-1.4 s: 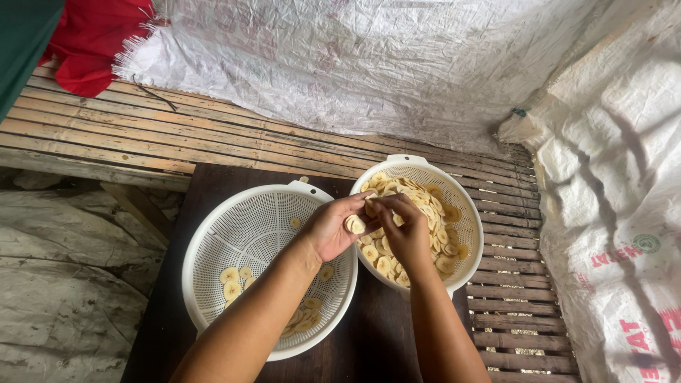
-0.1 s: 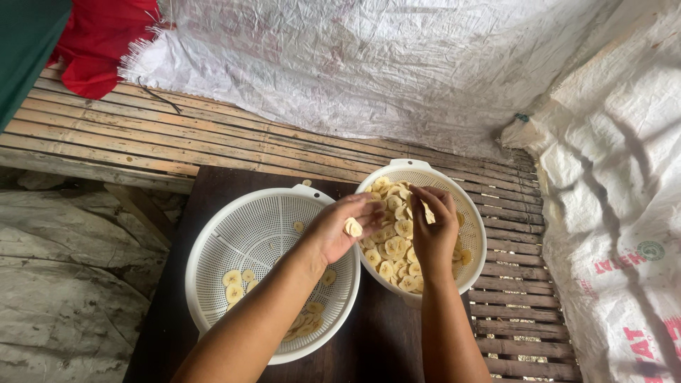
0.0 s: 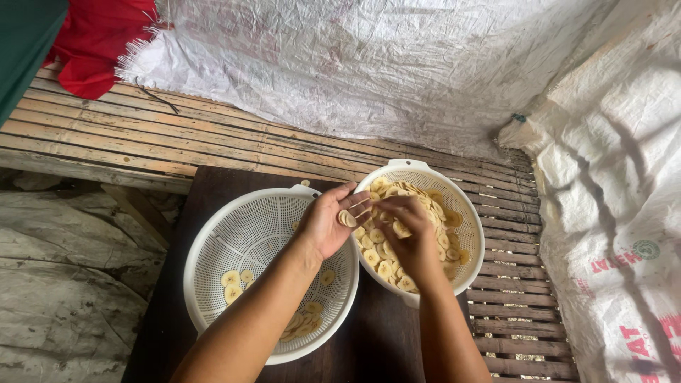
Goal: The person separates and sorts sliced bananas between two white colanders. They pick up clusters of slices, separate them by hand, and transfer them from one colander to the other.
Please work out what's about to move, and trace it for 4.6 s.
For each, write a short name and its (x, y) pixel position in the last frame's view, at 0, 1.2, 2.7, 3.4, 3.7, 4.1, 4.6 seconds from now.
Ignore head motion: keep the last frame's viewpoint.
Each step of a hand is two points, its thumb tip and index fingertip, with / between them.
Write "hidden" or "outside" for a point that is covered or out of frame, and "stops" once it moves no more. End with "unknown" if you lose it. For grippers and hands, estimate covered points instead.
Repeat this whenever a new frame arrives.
large white plastic colander: (271, 273) (271, 273) (263, 251) (247, 223) (246, 226) (256, 228) (270, 234)
large handful of banana slices: (234, 285) (234, 285) (241, 287) (245, 272) (279, 260) (312, 237) (336, 239)
left hand: (349, 187)/(363, 187) (363, 195)/(365, 179) (276, 272)/(272, 221) (261, 275)/(233, 238) (292, 265)/(277, 264) (331, 235)/(312, 230) (357, 252)/(328, 231)
right hand: (381, 221)/(379, 203) (402, 195)/(397, 194) (418, 189)/(412, 188) (413, 191)/(408, 188) (408, 189)/(404, 186) stops

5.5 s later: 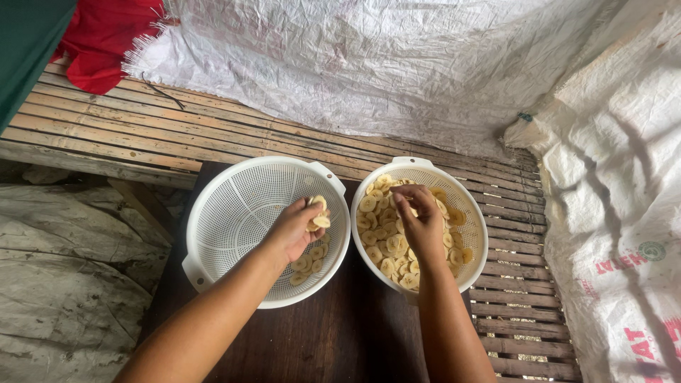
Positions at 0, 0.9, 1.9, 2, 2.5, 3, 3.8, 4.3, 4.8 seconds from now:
large handful of banana slices: (318, 214) (354, 204) (359, 207) (358, 207) (367, 215) (352, 202) (361, 205) stops
left hand: (319, 205)/(326, 207) (350, 193)/(366, 188) (353, 198)/(366, 189) (356, 199)/(366, 188) (367, 209)/(374, 204) (350, 195)/(360, 188) (356, 199)/(366, 190) (351, 198)/(351, 186) (360, 199)/(369, 190)
right hand: (394, 196)/(390, 192) (363, 215)/(367, 196) (405, 193)/(402, 186) (400, 193)/(399, 184) (401, 193)/(397, 188) (365, 215)/(363, 205) (379, 205)/(381, 191) (383, 206)/(380, 197) (376, 210)/(378, 203)

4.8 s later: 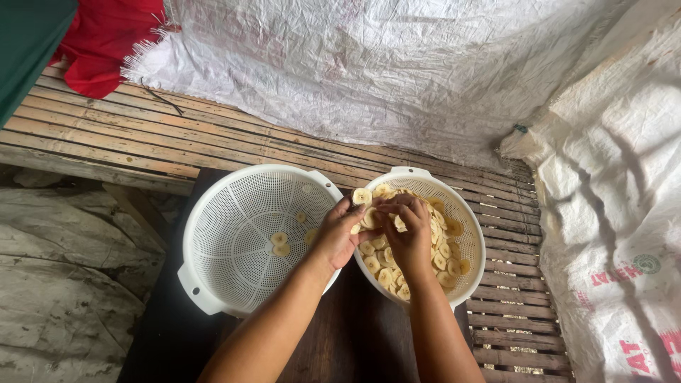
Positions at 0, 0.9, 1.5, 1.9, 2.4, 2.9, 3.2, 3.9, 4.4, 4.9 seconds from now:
large handful of banana slices: (365, 211) (361, 209) (366, 210) (364, 208) (365, 211) (361, 209) (356, 208) (378, 218) stops
left hand: (364, 204)/(373, 195) (355, 203)/(369, 192) (359, 199)/(374, 190) (358, 200)/(367, 193) (362, 201)/(374, 193) (355, 198)/(371, 190) (352, 198)/(368, 188) (382, 224)/(391, 219) (384, 227)/(392, 219) (380, 221)/(383, 217)
right hand: (380, 216)/(383, 208) (419, 202)/(419, 190) (391, 211)/(393, 207) (402, 204)/(409, 192) (409, 203)/(406, 202) (450, 199)/(454, 185) (371, 225)/(371, 207) (387, 219)/(386, 208) stops

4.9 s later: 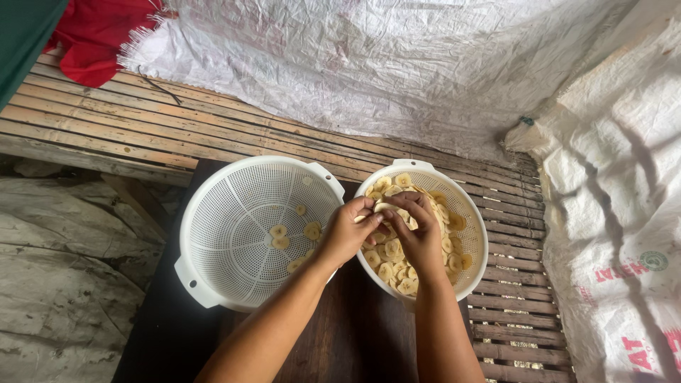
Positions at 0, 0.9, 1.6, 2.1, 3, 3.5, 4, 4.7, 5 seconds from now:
large handful of banana slices: (380, 210) (356, 217) hidden hidden hidden hidden hidden hidden hidden
small handful of banana slices: (310, 233) (310, 233) (310, 233) (310, 233) (331, 249) (342, 258) (338, 255) (299, 242) (308, 251)
left hand: (380, 217)/(384, 212) (340, 180)/(367, 185) (303, 219)/(309, 194) (293, 240)/(285, 220) (336, 258)/(335, 245) (352, 267)/(332, 255) (338, 260)/(338, 257) (313, 246)/(298, 253) (294, 288)/(288, 279)
right hand: (389, 212)/(389, 200) (394, 207)/(396, 195) (363, 221)/(357, 204) (344, 234)/(335, 217) (347, 232)/(337, 214) (348, 231)/(338, 213) (348, 232)/(338, 213) (348, 229)/(337, 214) (348, 235)/(335, 217)

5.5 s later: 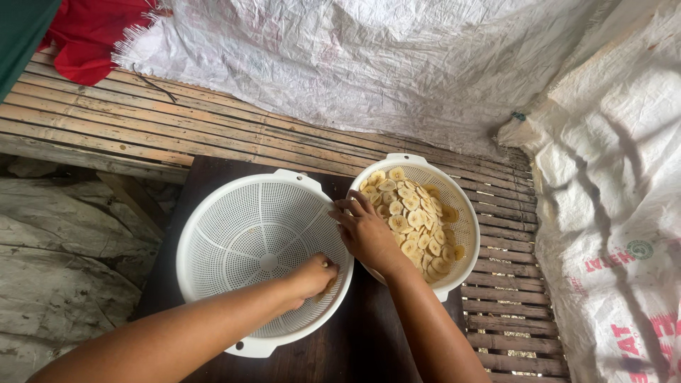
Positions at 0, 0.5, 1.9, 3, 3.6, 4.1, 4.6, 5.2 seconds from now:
small handful of banana slices: (321, 261) (341, 278) (356, 204) (352, 212) hidden hidden hidden hidden
few banana slices: (303, 269) (303, 269) (303, 269) (303, 269) (305, 279) (295, 284) stops
left hand: (337, 267)/(335, 273) (358, 288)/(340, 270) (352, 199)/(360, 184) (360, 189)/(372, 197) (302, 293)/(310, 268) (308, 286)/(314, 271) (291, 299)/(302, 279) (294, 289)/(292, 280)
right hand: (343, 233)/(331, 214) (345, 232)/(331, 214) (372, 206)/(366, 194) (355, 215)/(356, 200) (356, 211)/(353, 203) (347, 221)/(345, 212) (349, 220)/(347, 211) (354, 218)/(350, 210)

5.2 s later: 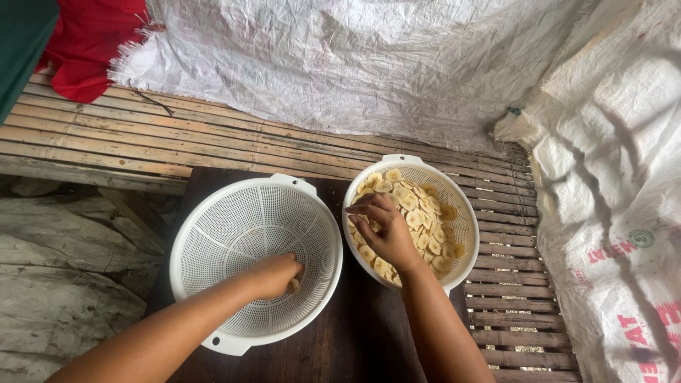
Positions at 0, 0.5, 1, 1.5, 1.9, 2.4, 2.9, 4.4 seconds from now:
few banana slices: (295, 284) (342, 195) (371, 190) (355, 197) (360, 197) (356, 197) (355, 193) (363, 196)
left hand: (297, 292)/(295, 283) (348, 198)/(346, 198) (370, 189)/(375, 184) (352, 183)/(363, 177) (362, 186)/(368, 178) (360, 188)/(369, 178) (366, 190)/(367, 176) (371, 190)/(373, 185)
right hand: (352, 219)/(348, 211) (365, 205)/(362, 186) (383, 198)/(384, 183) (364, 211)/(368, 192) (382, 198)/(379, 190) (371, 205)/(368, 191) (393, 195)/(395, 179) (390, 198)/(389, 192)

